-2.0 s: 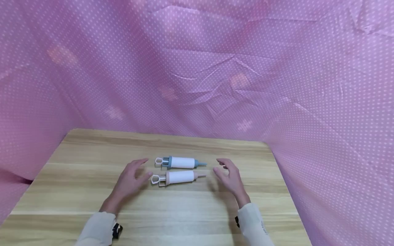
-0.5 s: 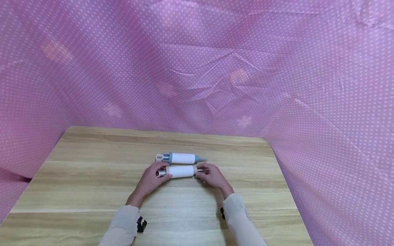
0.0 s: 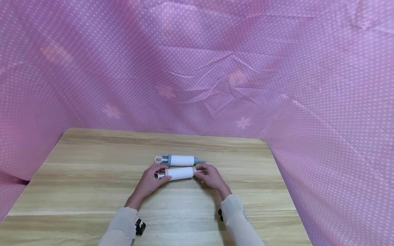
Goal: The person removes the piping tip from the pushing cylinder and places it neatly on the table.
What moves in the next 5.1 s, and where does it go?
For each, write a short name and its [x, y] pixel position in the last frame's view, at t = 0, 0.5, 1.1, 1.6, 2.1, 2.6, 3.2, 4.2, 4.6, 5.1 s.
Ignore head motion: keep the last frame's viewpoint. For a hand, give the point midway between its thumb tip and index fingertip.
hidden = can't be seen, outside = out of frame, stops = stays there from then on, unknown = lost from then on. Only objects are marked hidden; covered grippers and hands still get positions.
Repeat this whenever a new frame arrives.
left hand: [167, 171] [167, 172] [166, 169] [165, 167] [163, 166] [163, 163] stops
right hand: [192, 172] [192, 172] [193, 170] [193, 169] [192, 168] [192, 167] stops

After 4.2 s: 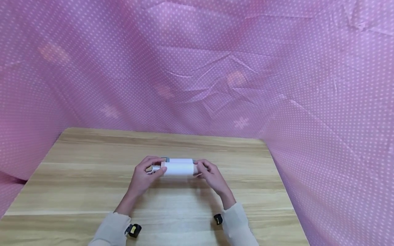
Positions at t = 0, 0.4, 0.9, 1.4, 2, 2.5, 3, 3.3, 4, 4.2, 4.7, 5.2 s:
white piping cylinder with pink trim: [175, 169] [175, 169] [175, 171] [175, 171] [177, 172] [171, 166] [172, 171] [173, 173] [171, 173] [170, 171] [160, 170] [157, 174]
left hand: [162, 164] [162, 163] [162, 164] [162, 163] [162, 165] [161, 163] [161, 163] [162, 164] [160, 164] [159, 164] [150, 163] [146, 166]

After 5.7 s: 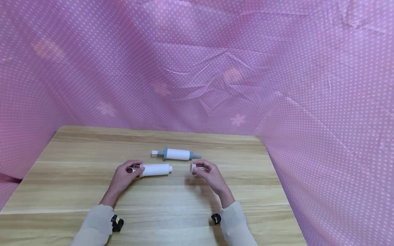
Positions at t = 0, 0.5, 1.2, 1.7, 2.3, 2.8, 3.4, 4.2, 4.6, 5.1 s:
white piping cylinder with pink trim: [153, 170] [152, 171] [149, 178] stops
pink screw collar: [194, 168] [193, 167] [189, 166] [183, 163] [180, 165] [178, 165] [176, 164] [176, 167] stops
slender pink piping tip: [201, 168] [200, 167] [196, 166] [190, 163] [186, 165] [185, 165] [182, 165] stops
left hand: [140, 165] [140, 162] [156, 159] [168, 162] [175, 166] [176, 166] [172, 165] [172, 167] stops
right hand: [190, 166] [190, 165] [186, 165] [180, 163] [177, 164] [175, 165] [176, 166] [182, 169] stops

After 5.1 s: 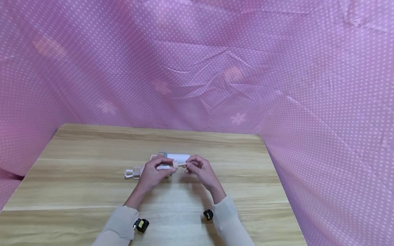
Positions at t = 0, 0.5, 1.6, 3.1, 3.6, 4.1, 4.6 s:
pink screw collar: [175, 165] [177, 165] [177, 166] [179, 165] [180, 166] [185, 166] [189, 165]

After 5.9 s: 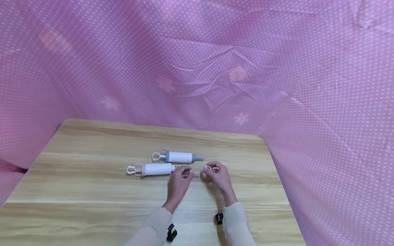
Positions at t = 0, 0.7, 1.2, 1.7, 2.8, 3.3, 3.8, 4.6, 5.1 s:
white piping cylinder with blue trim: [178, 157] [178, 157] [178, 157] [178, 157] [178, 157] [178, 156] [178, 157] [181, 150] [180, 149]
left hand: [190, 170] [190, 168] [190, 168] [190, 168] [167, 144] [164, 146] [167, 151] [169, 145] [166, 145]
right hand: [203, 168] [205, 168] [203, 169] [202, 170] [197, 156] [194, 153] [190, 154] [194, 150] [194, 149]

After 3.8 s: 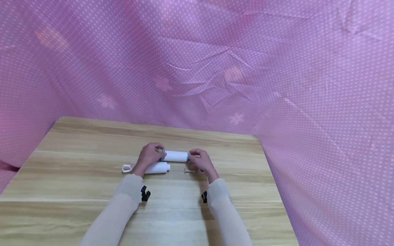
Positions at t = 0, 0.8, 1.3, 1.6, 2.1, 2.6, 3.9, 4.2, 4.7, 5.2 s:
white piping cylinder with blue trim: [174, 156] [177, 149] [176, 148] [175, 147] [174, 148] [174, 148] [172, 151] stops
left hand: [163, 150] [165, 144] [162, 143] [161, 143] [160, 144] [158, 143] [157, 147] stops
right hand: [186, 154] [190, 150] [190, 148] [191, 145] [189, 146] [189, 148] [188, 150] [189, 147] [189, 150] [190, 151]

